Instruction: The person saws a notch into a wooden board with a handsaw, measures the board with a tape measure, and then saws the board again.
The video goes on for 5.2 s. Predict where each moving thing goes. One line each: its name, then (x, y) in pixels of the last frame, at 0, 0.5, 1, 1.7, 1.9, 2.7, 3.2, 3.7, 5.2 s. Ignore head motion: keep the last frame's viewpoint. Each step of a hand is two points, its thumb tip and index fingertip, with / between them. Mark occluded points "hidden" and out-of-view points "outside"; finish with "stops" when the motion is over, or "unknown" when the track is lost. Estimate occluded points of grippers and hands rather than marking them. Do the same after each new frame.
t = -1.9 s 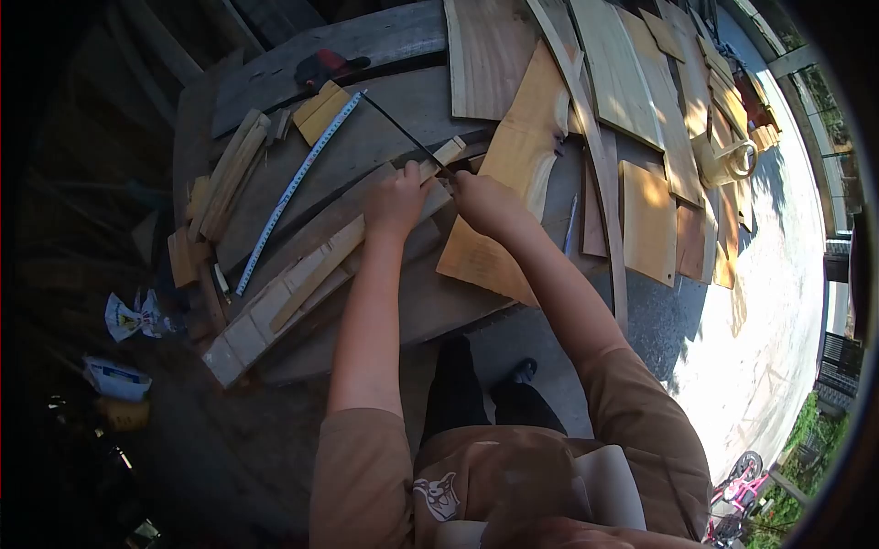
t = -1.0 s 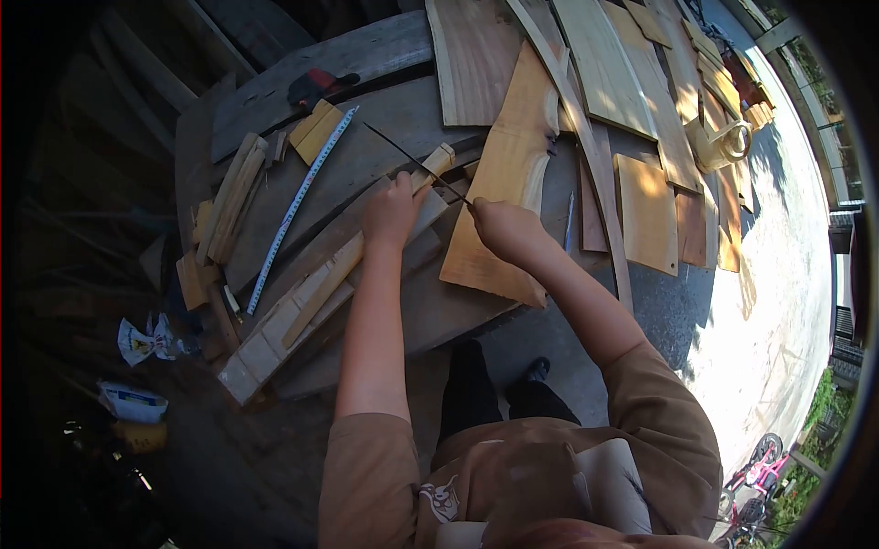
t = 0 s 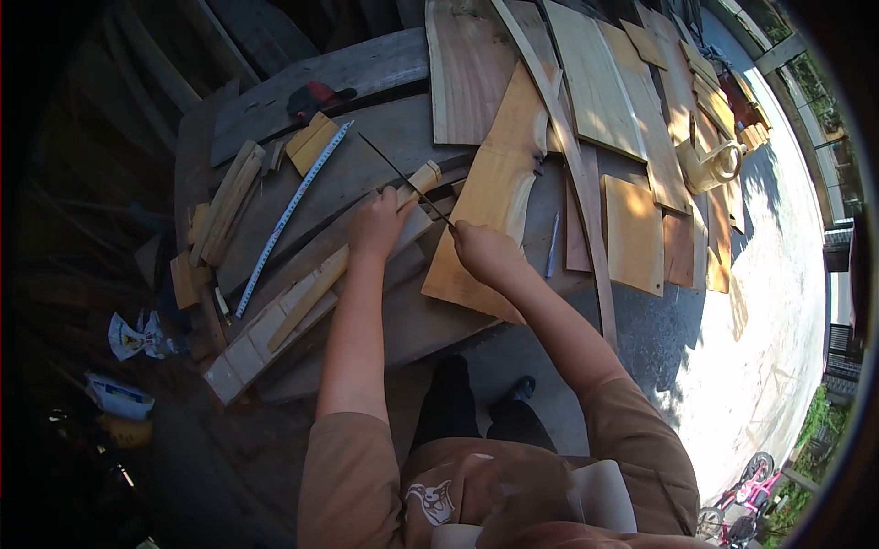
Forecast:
thin dark saw blade: (408, 183) (397, 173) (380, 159) (380, 161) (433, 203) (415, 189) (438, 206) (418, 191) (391, 169)
right hand: (461, 233)/(464, 235) (451, 223)/(456, 225) (434, 203)/(442, 209) (431, 201)/(440, 206) (486, 255)/(500, 261) (472, 240)/(487, 243) (493, 257)/(510, 264) (476, 242)/(492, 247) (445, 213)/(458, 218)

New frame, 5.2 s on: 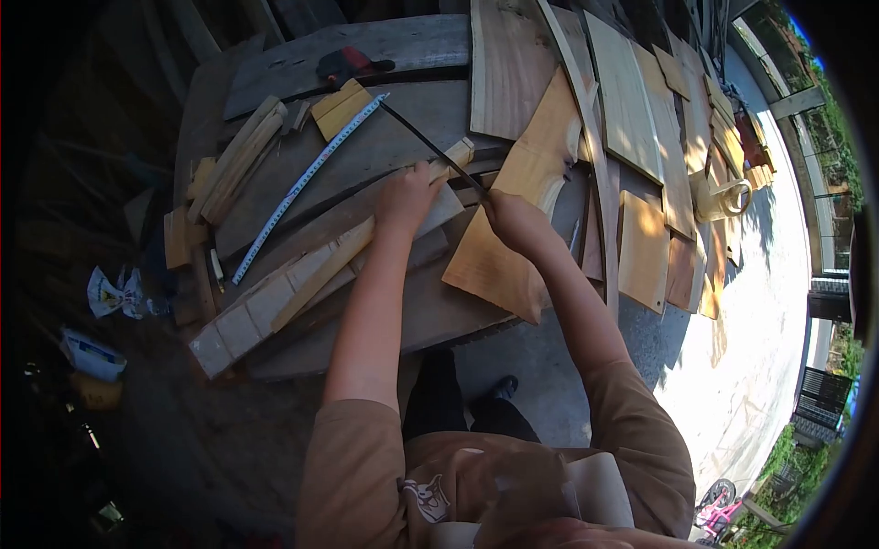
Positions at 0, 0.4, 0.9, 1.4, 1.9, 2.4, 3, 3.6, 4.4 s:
thin dark saw blade: (434, 148) (481, 196) (474, 193) (454, 168) (428, 138) (422, 136) (427, 142) (419, 135) (449, 163)
right hand: (485, 202)/(494, 209) (532, 260)/(543, 268) (519, 251)/(530, 259) (505, 231)/(514, 236) (471, 193)/(480, 199) (476, 188)/(475, 190) (480, 196)/(481, 198) (469, 188)/(472, 190) (504, 223)/(509, 228)

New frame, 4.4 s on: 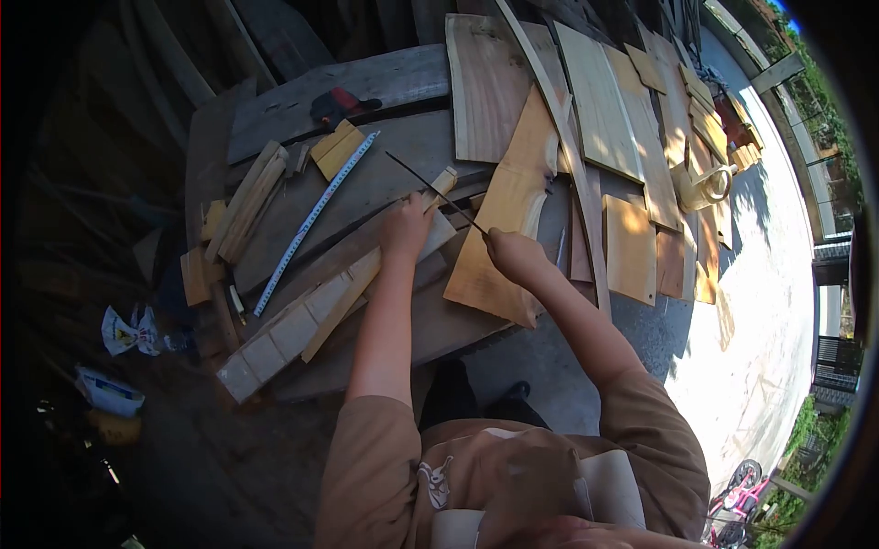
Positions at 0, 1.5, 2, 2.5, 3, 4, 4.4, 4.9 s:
thin dark saw blade: (438, 194) (514, 262) (513, 261) (507, 220) (447, 171) (435, 167) (440, 178) (465, 211)
long narrow wooden board: (371, 266) (346, 257) (338, 255) (361, 273) (368, 264) (373, 261) stops
left hand: (432, 208)/(415, 207) (413, 229)/(392, 205) (393, 222)/(384, 215) (422, 239)/(413, 232) (445, 220)/(435, 203) (451, 219)/(436, 209) stops
right hand: (491, 242)/(497, 245) (544, 315)/(548, 316) (540, 315)/(545, 315) (533, 286)/(536, 288) (481, 229)/(489, 232) (470, 219)/(477, 222) (480, 232)/(482, 233) (511, 276)/(510, 275)

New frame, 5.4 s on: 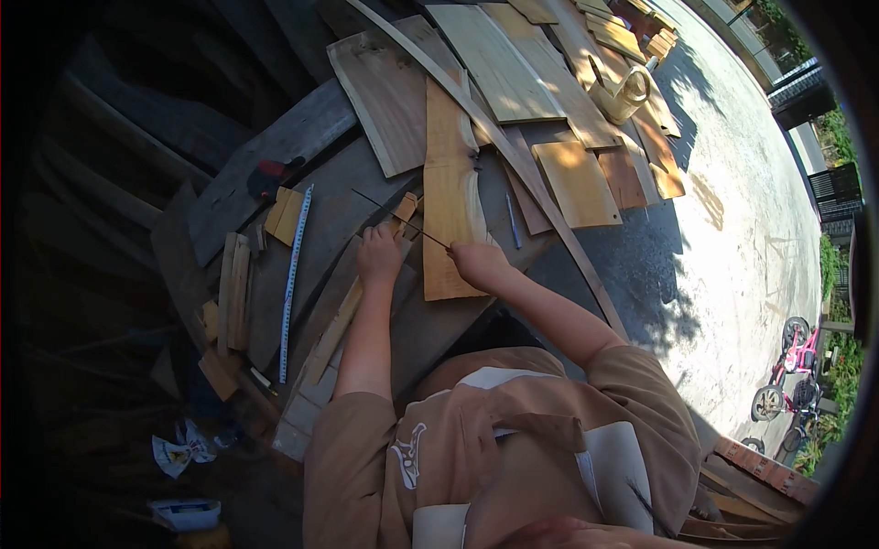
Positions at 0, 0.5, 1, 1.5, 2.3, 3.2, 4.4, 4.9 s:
thin dark saw blade: (402, 220) (397, 216) (399, 218) (371, 201) (413, 225) (428, 234) stops
right hand: (457, 256)/(459, 255) (446, 248)/(452, 249) (456, 254)/(460, 255) (412, 230)/(422, 231) (473, 252)/(478, 254) (485, 264)/(493, 265) (478, 268)/(489, 268) (475, 263)/(485, 263)

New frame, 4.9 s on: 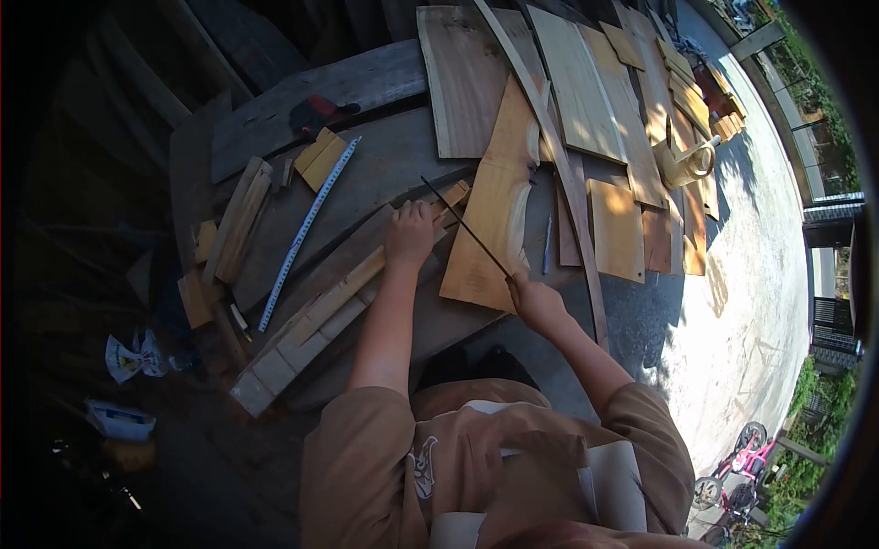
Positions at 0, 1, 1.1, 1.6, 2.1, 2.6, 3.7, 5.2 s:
thin dark saw blade: (467, 229) (521, 250) (520, 252) (434, 172) (412, 168) (412, 168) (455, 216) (414, 169)
right hand: (506, 277)/(514, 279) (549, 316)/(555, 320) (551, 316)/(555, 319) (474, 230)/(479, 225) (454, 219)/(461, 217) (457, 221)/(464, 221) (503, 272)/(510, 276) (457, 221)/(461, 220)

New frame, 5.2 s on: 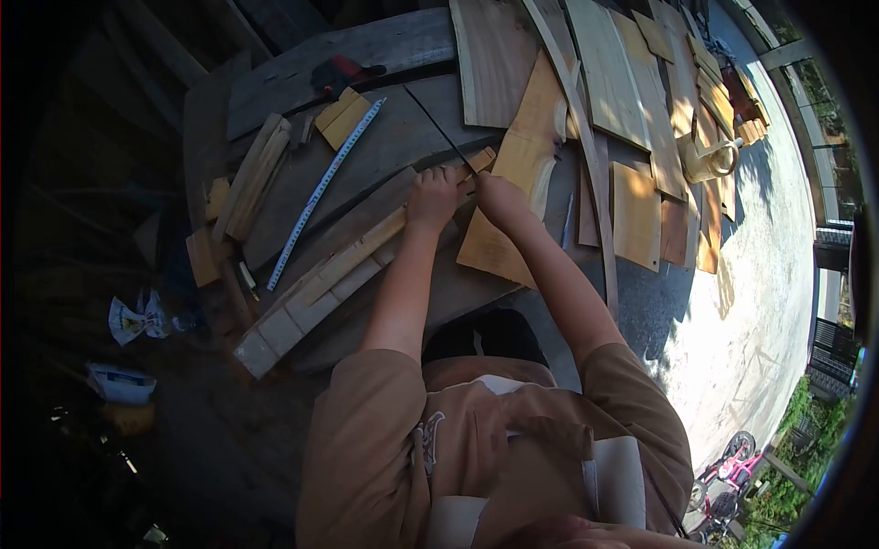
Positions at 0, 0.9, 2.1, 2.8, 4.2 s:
thin dark saw blade: (441, 132) (484, 186) (465, 163) (506, 192) (508, 141)
left hand: (464, 180)/(447, 176) (466, 182)/(447, 179) (466, 184)/(446, 179) (466, 184)/(447, 180) (370, 297)/(332, 282)
right hand: (481, 187)/(485, 187) (528, 246)/(535, 251) (503, 217)/(513, 223) (547, 268)/(547, 271) (536, 176)/(544, 158)

